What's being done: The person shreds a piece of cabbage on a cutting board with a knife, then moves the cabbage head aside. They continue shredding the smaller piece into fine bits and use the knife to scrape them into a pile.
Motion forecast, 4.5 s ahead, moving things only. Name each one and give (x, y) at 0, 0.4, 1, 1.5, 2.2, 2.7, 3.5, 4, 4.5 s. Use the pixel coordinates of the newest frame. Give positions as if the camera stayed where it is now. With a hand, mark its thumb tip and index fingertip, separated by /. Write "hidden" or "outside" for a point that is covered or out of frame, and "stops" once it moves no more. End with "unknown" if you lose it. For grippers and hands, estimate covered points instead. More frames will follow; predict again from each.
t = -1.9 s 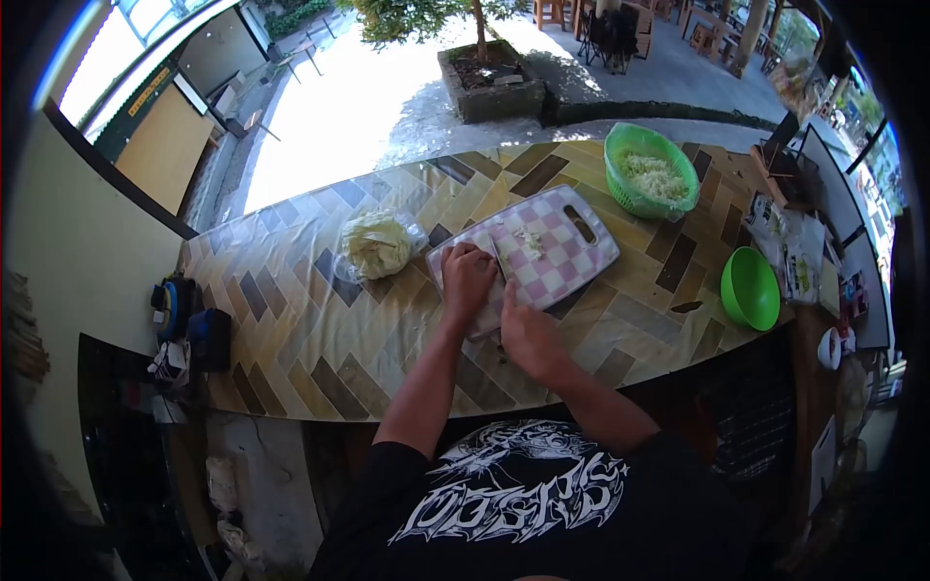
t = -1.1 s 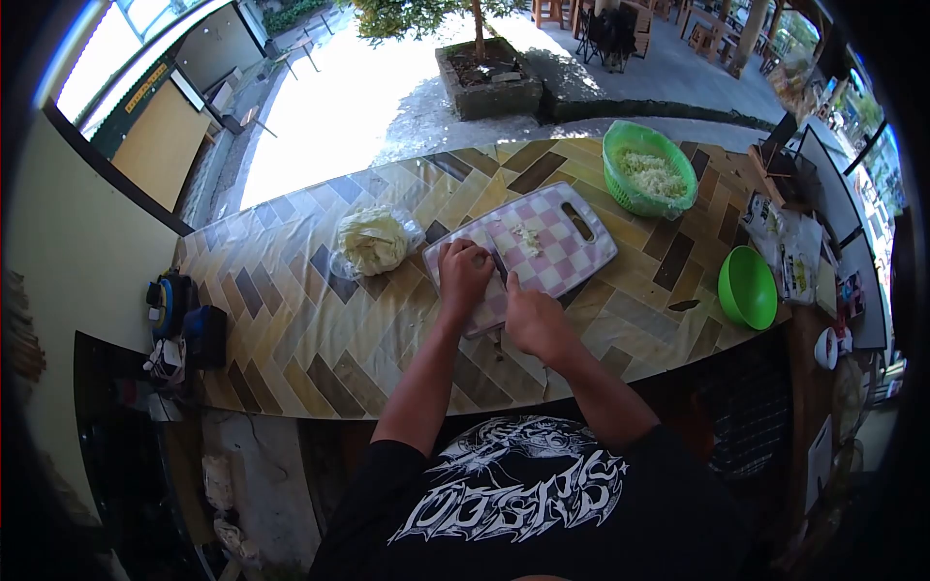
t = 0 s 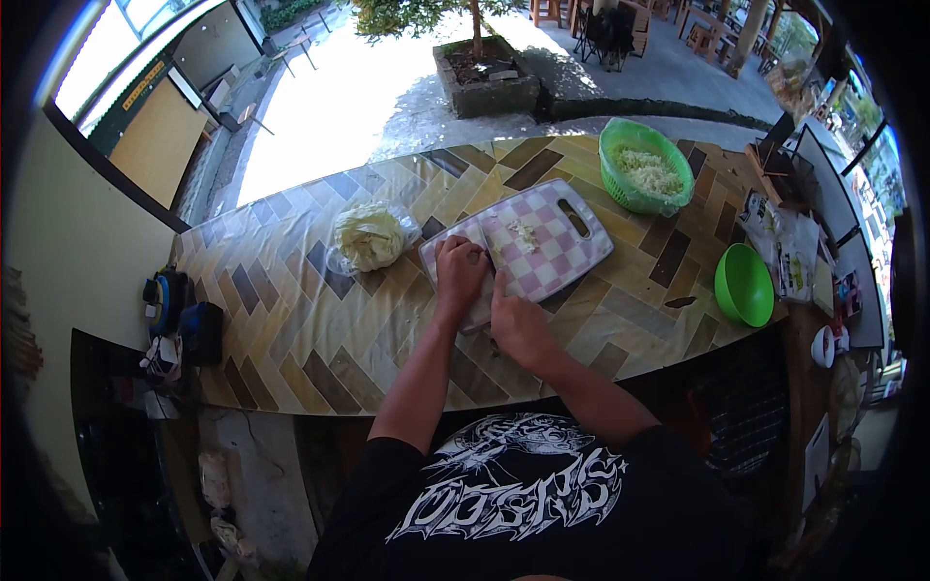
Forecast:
kitchen knife: (493, 261) (505, 271) (506, 277) (523, 274) (500, 279) (541, 257) (524, 240) (539, 257) (539, 257)
left hand: (484, 255)/(478, 250) (476, 251)/(472, 245) (465, 246)/(463, 240) (466, 245)/(463, 239) (458, 275)/(442, 248) (472, 287)/(452, 259) (412, 262)/(398, 241) (367, 255)/(334, 234) (358, 255)/(328, 237)
right hand: (502, 310)/(508, 276) (515, 300)/(518, 268) (511, 308)/(515, 276) (534, 308)/(533, 277) (527, 312)/(518, 282) (556, 279)/(556, 254) (503, 271)/(504, 248) (397, 247)/(391, 223) (348, 238)/(345, 200)

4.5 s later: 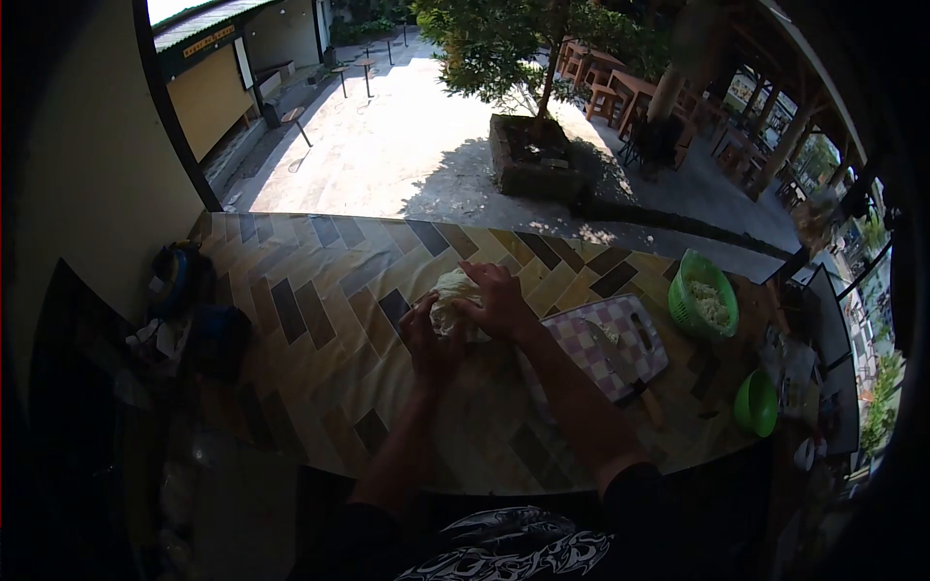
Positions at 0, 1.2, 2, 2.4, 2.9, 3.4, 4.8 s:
kitchen knife: (622, 367) (622, 367) (622, 367) (622, 367) (625, 362) (628, 356) (601, 366)
cabbage leaf piece: hidden (520, 297) (575, 353) (577, 365) (581, 370) (600, 379) (582, 378)
left hand: (456, 323)/(433, 296) (484, 338)/(475, 311) (570, 354)/(571, 340) (570, 358)/(572, 341) (573, 357)/(574, 345) (596, 361)/(589, 352) (577, 354)/(575, 346)
right hand: (455, 304)/(461, 263) (534, 302)/(527, 291) (580, 378)/(583, 350) (615, 383)/(621, 353) (633, 394)/(639, 367) (636, 389)/(640, 370) (612, 390)/(609, 364)

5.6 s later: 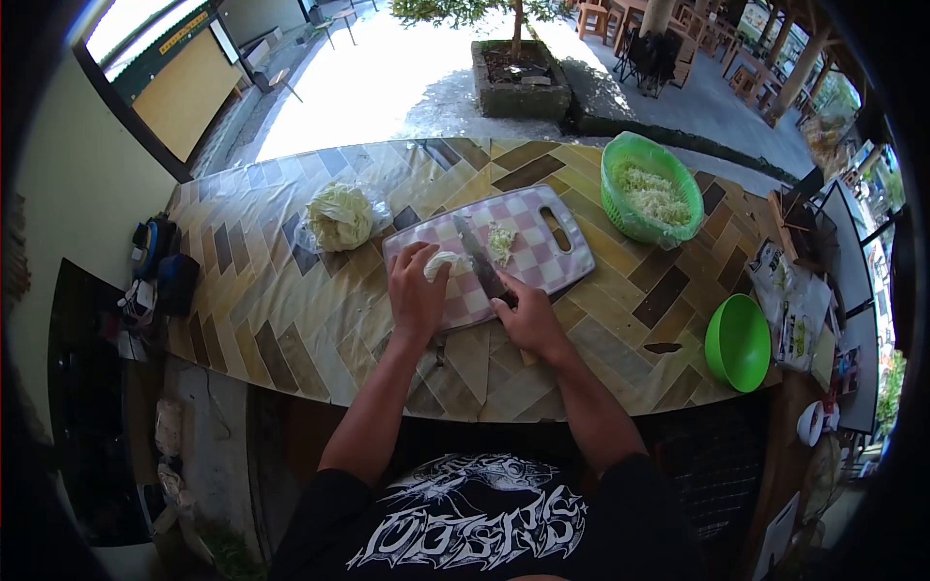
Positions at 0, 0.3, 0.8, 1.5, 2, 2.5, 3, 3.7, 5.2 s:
kitchen knife: (487, 273) (491, 272) (490, 273) (443, 279) (430, 269) (429, 265) (430, 264) (435, 280) (435, 275)
left hand: (443, 266)/(435, 248) (463, 269)/(449, 251) (446, 267)/(442, 249) (452, 270)/(450, 261) (450, 274)/(451, 262) (451, 273)/(452, 263) (451, 274)/(451, 263) stops
right hand: (494, 301)/(500, 272) (494, 300)/(498, 272) (494, 307)/(495, 271) (480, 335)/(475, 291) (460, 315)/(463, 275) (464, 323)/(466, 282) (463, 318)/(465, 278) (471, 319)/(472, 277) (467, 326)/(465, 283)

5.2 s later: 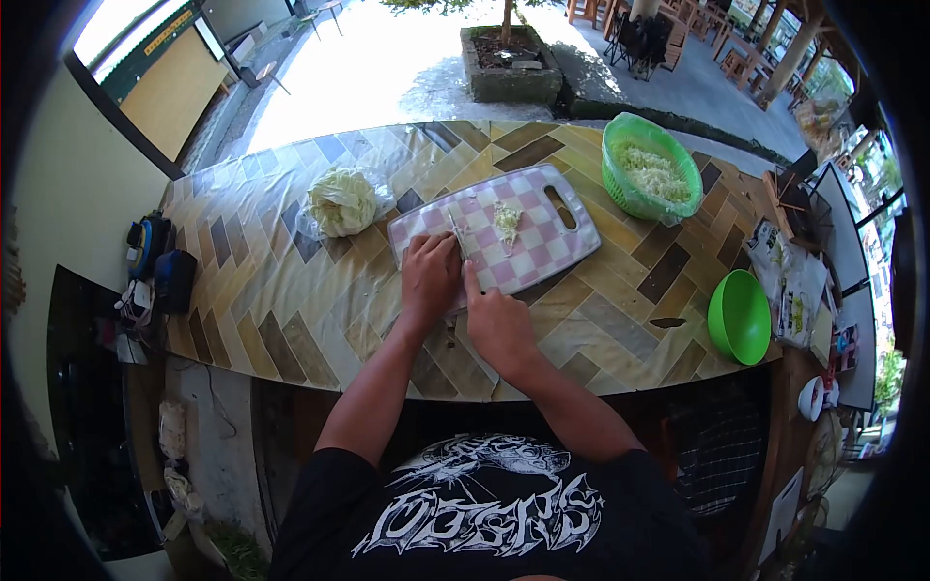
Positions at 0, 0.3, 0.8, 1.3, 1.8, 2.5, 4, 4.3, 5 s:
kitchen knife: (461, 247) (464, 246) (463, 249) (463, 240) (463, 249) (474, 254) (470, 258) (507, 252) (466, 254)
right hand: (478, 305)/(473, 263) (478, 294)/(472, 253) (480, 304)/(474, 263) (482, 290)/(474, 249) (483, 300)/(475, 258) (495, 304)/(489, 264) (490, 311)/(482, 270) (516, 304)/(514, 264) (484, 307)/(479, 266)

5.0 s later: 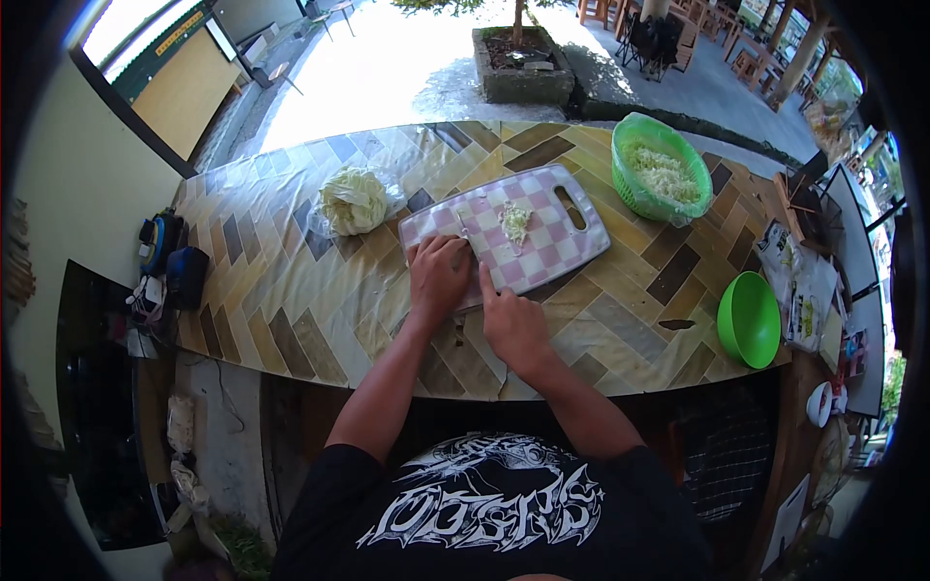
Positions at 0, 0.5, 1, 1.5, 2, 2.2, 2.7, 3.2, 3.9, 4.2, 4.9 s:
kitchen knife: (475, 253) (506, 249) (498, 259) (472, 253) (466, 252) (453, 245) (471, 253) (514, 275) (503, 257) (515, 249) (517, 251)
cabbage leaf piece: (464, 243) (467, 250) (460, 246) (457, 243) (453, 241) (455, 242) (455, 242) (456, 244) (470, 243) (478, 247) (482, 239)
left hand: (468, 253)/(464, 243) (464, 261)/(463, 241) (462, 260)/(473, 244) (461, 263)/(455, 254) (459, 261)/(454, 255) (458, 262)/(454, 255) (457, 262)/(452, 254) (452, 266)/(457, 250) (464, 242)/(463, 236) (477, 249)/(475, 240) (483, 242)/(484, 238)
right hand: (493, 306)/(488, 265) (515, 299)/(517, 261) (514, 299)/(515, 262) (503, 297)/(486, 262) (513, 293)/(483, 261) (498, 280)/(467, 250) (515, 301)/(490, 266) (547, 309)/(531, 274) (523, 288)/(516, 253) (531, 282)/(529, 247) (530, 282)/(529, 247)

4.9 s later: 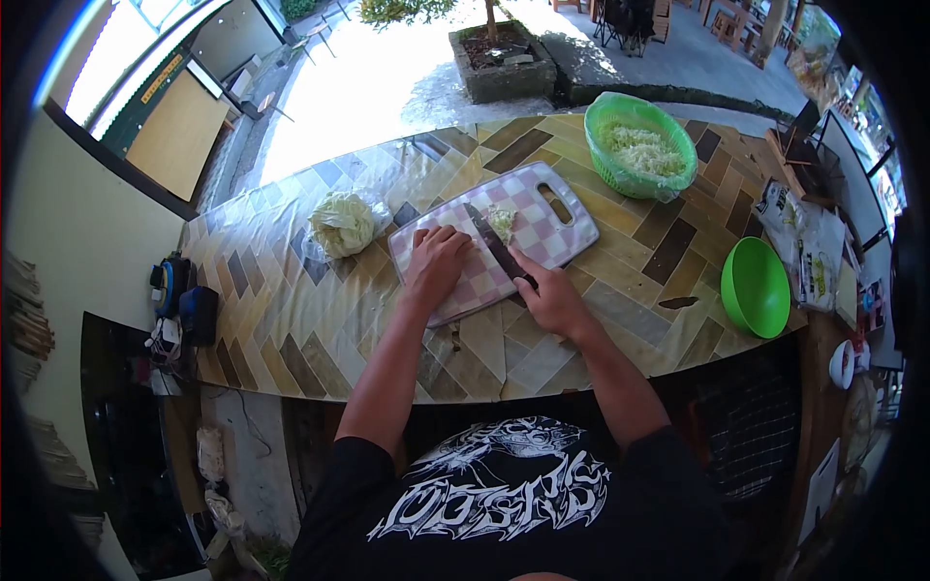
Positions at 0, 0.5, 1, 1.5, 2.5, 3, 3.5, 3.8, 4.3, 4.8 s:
kitchen knife: (500, 251) (500, 255) (497, 254) (496, 255) (472, 240) (476, 250) (473, 237) (476, 245) (473, 236) (476, 243)
cabbage leaf piece: (466, 244) (469, 240) (456, 246) (464, 245) (445, 246) stops
right hand: (517, 280)/(512, 245) (518, 287)/(514, 251) (514, 290)/(515, 256) (516, 292)/(515, 255) (490, 292)/(488, 252) (496, 307)/(493, 264) (493, 289)/(489, 249) (495, 300)/(494, 259) (487, 289)/(490, 246) (490, 291)/(491, 246)

